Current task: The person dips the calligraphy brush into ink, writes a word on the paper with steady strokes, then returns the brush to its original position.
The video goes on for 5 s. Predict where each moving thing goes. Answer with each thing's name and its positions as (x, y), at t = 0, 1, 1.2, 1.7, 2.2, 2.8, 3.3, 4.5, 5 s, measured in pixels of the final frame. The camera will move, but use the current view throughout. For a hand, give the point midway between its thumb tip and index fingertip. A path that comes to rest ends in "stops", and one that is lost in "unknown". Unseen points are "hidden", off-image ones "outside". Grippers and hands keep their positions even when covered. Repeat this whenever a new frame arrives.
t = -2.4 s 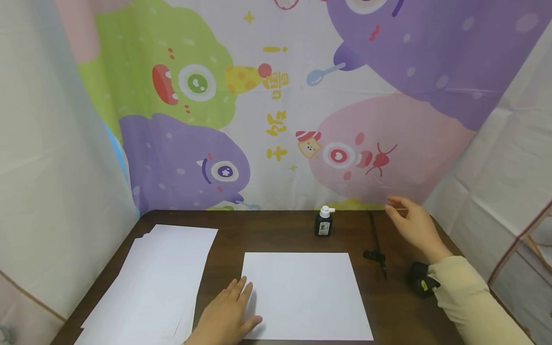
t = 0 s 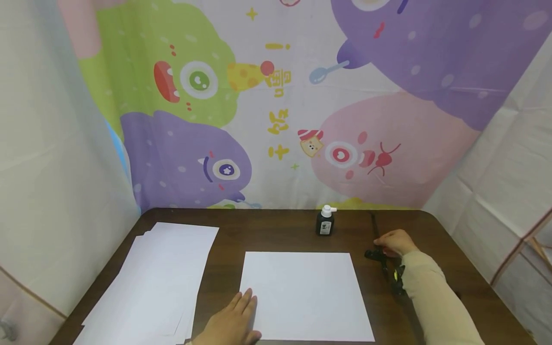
dark calligraphy brush: (379, 244) (386, 236) (388, 230) (388, 212) (392, 201) (382, 192) (361, 198) (310, 225) (301, 229)
right hand: (369, 241) (374, 229) (375, 224) (375, 209) (380, 198) (370, 191) (351, 198) (300, 225) (291, 229)

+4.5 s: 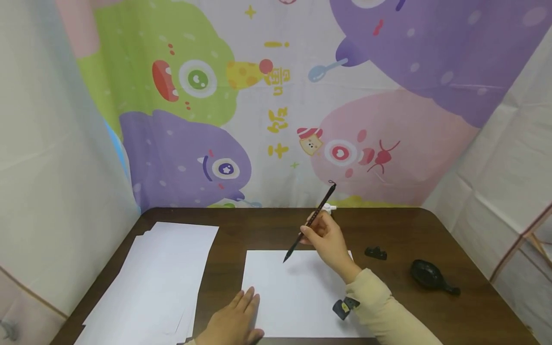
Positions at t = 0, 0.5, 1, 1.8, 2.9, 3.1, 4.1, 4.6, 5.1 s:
dark calligraphy brush: (310, 222) (301, 227) (293, 231) (286, 236) (280, 243) (279, 243) (275, 253) (274, 259) (273, 263)
right hand: (300, 223) (291, 227) (284, 231) (277, 237) (272, 243) (271, 244) (267, 254) (266, 259) (266, 264)

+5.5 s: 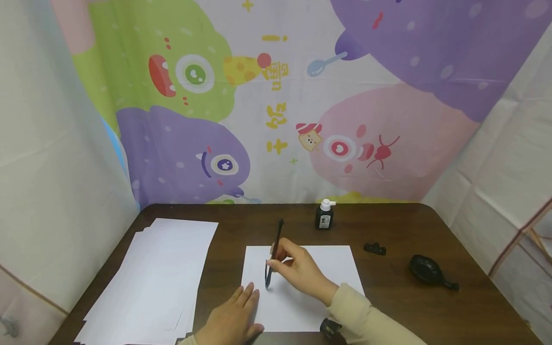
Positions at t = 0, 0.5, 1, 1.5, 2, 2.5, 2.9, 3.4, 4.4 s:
dark calligraphy brush: (274, 254) (282, 238) (283, 228) (283, 230) (283, 233) (284, 239) (285, 244) (285, 249) (285, 244)
right hand: (268, 255) (273, 238) (275, 231) (274, 231) (275, 235) (276, 240) (277, 246) (277, 250) (280, 247)

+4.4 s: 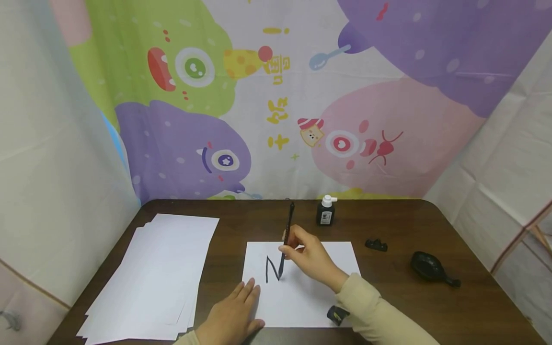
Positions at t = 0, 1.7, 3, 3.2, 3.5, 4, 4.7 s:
dark calligraphy brush: (286, 241) (284, 224) (291, 230) (289, 231) (289, 233) (291, 235) (294, 241)
right hand: (281, 243) (277, 225) (283, 232) (282, 232) (282, 234) (282, 237) (286, 243)

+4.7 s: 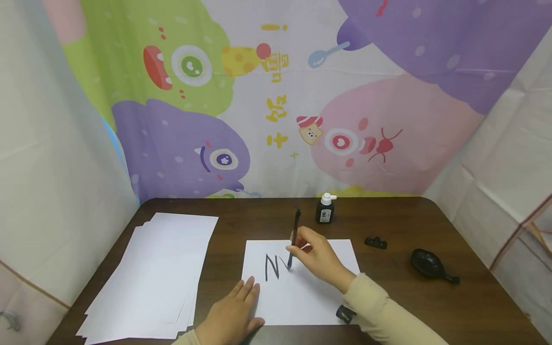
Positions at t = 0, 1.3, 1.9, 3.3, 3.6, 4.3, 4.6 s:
dark calligraphy brush: (293, 240) (300, 239) (302, 234) (307, 221) (308, 223) (305, 226) (304, 227)
right hand: (286, 242) (295, 242) (295, 236) (299, 222) (300, 226) (297, 229) (296, 230)

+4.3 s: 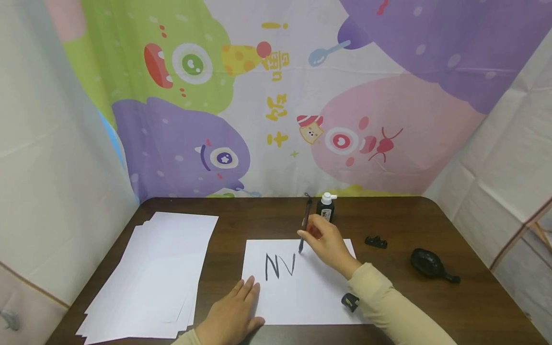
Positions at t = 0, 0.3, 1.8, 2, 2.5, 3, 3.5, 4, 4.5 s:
dark calligraphy brush: (305, 225) (304, 226) (306, 238) (306, 240) (306, 245) (317, 232) (330, 222) (332, 217) (328, 217)
right hand: (297, 228) (296, 229) (299, 242) (298, 244) (299, 248) (307, 236) (319, 226) (321, 221) (318, 221)

